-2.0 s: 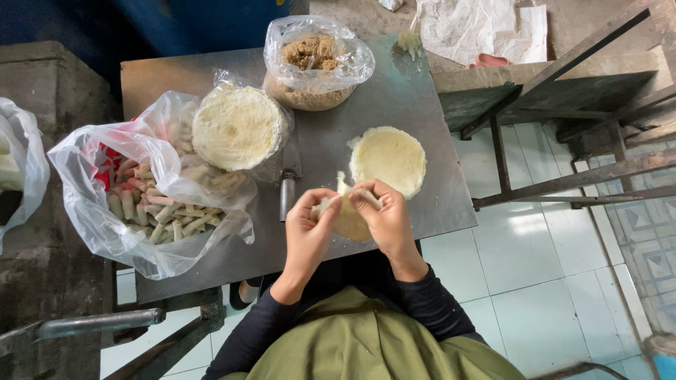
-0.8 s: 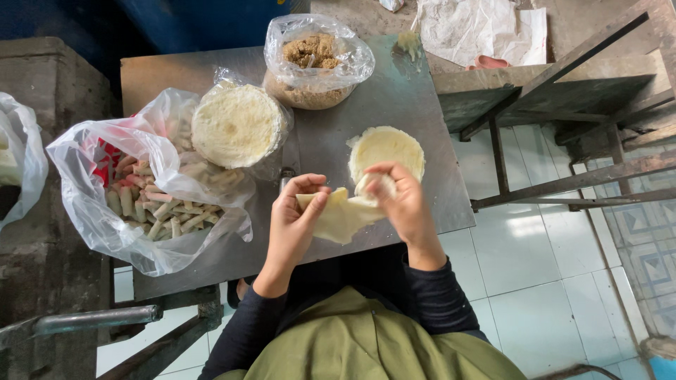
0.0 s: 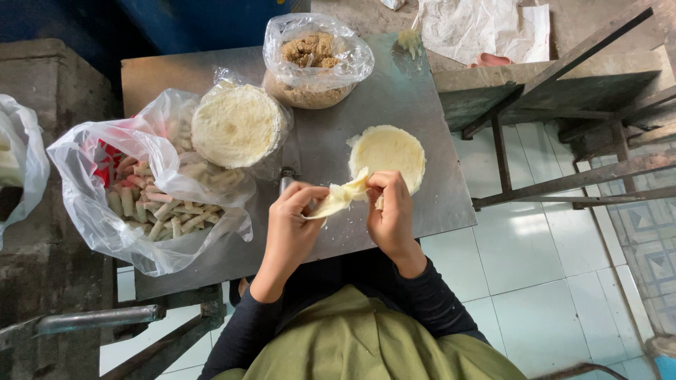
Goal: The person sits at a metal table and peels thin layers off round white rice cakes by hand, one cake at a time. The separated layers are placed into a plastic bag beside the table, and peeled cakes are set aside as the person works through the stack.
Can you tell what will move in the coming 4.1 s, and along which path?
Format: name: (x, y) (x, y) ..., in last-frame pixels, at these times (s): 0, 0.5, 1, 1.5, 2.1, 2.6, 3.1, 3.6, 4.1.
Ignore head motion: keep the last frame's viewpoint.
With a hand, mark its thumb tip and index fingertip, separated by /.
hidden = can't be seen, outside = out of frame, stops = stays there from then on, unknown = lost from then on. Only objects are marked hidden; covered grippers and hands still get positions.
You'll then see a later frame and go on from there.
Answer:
thin round rice wrapper: (355, 190) (361, 198) (400, 176) (409, 135) (393, 153) stops
thin round rice wrapper: (330, 205) (336, 210) (289, 174) (274, 173) stops
left hand: (328, 210)/(326, 190) (323, 208)/(321, 197) (291, 183)/(267, 163) (394, 125)/(395, 114) (363, 182)/(373, 181) (379, 183)/(383, 169) (405, 200)/(391, 137) (409, 191)/(402, 137) (409, 195)/(397, 139)
right hand: (370, 186)/(370, 181) (384, 186)/(380, 180) (408, 164)/(403, 153) (436, 129)/(441, 122) (418, 189)/(406, 185) (427, 159)/(412, 142) (412, 167)/(413, 161) (422, 173)/(422, 163) (424, 167)/(425, 165)

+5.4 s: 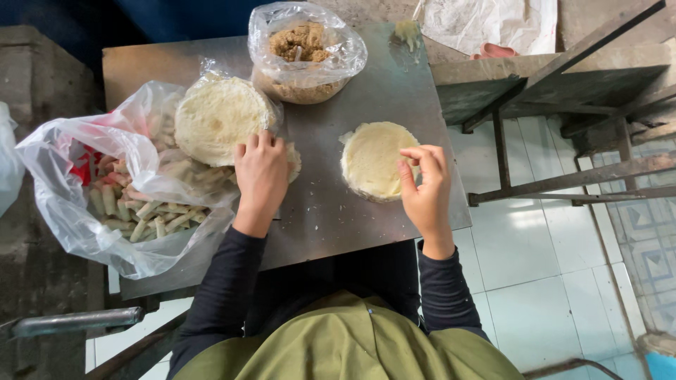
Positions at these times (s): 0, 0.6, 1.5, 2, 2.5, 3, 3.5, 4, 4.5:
thin round rice wrapper: (285, 164) (329, 183) (383, 190) (374, 220) (367, 199) (361, 204) (361, 201) (372, 209) (361, 195)
left hand: (290, 159)/(283, 147) (314, 150)/(319, 152) (368, 200)/(363, 183) (365, 194)/(352, 186) (370, 200)/(369, 182) (362, 201)/(371, 192) (362, 203)/(369, 197) (361, 203)/(370, 192) (362, 199)/(367, 189)
right hand: (399, 160)/(404, 153) (341, 183)/(342, 156) (404, 196)/(412, 192) (413, 184)/(402, 165) (379, 193)/(387, 187) (372, 204)/(377, 198) (370, 203)/(379, 195) (400, 177)/(395, 180) (375, 194)/(376, 187)

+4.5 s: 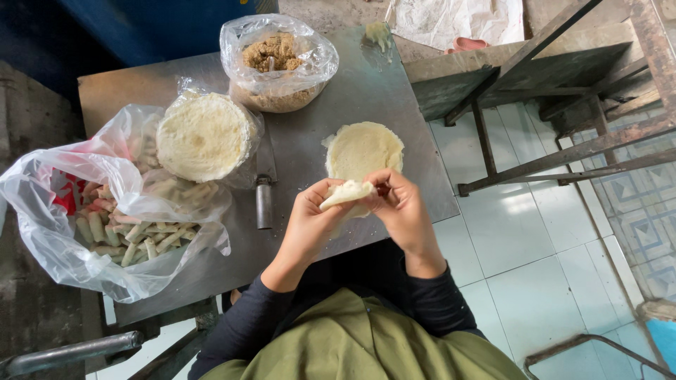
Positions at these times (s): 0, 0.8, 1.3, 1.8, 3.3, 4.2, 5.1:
thin round rice wrapper: (350, 195) (358, 181) (387, 103) (368, 155) stops
stack of round rice wrappers: (203, 137) (203, 137) (203, 137) (203, 137) (250, 148) (318, 181) (318, 183)
left hand: (352, 199)/(355, 189) (349, 184)/(358, 167) (376, 90)/(377, 81) (339, 177)/(351, 177) (226, 169)/(228, 160) (312, 213)/(305, 210) (297, 208)/(299, 206)
right hand: (363, 193)/(364, 186) (392, 172)/(392, 166) (415, 90)/(422, 81) (397, 189)/(383, 184) (333, 199)/(330, 186) (327, 222)/(328, 203) (379, 171)/(371, 178)

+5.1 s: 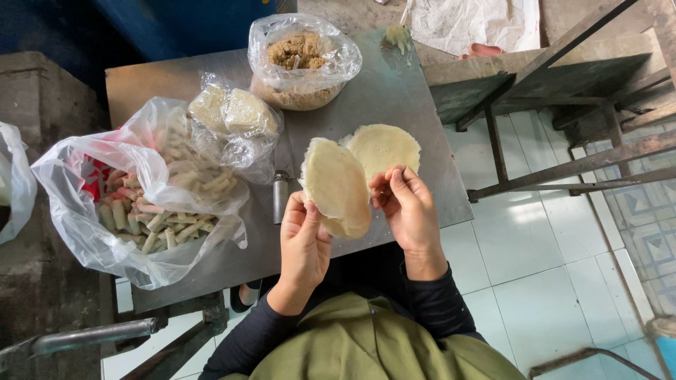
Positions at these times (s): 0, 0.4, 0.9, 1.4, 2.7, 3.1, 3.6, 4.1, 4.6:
stack of round rice wrappers: (333, 182) (344, 200) (340, 194) (349, 193) (337, 189) (341, 188) (319, 194) (246, 175) (269, 178)
thin round rice wrapper: hidden hidden (365, 200) (366, 192) (367, 190) (358, 203) (363, 187) (425, 158) (374, 160)
left hand: (311, 205)/(313, 203) (333, 209)/(328, 208) (352, 214)/(341, 187) (353, 225)/(334, 176) (328, 212)/(340, 183) (329, 207)/(341, 180) (303, 196)/(317, 180) (217, 189)/(227, 171) (241, 188)/(251, 173)
right hand: (394, 172)/(385, 179) (362, 186)/(360, 186) (352, 202)/(353, 186) (377, 184)/(363, 179) (346, 189)/(365, 170) (368, 185)/(348, 165) (384, 157)/(377, 170) (447, 121)/(438, 122) (392, 133)/(399, 132)

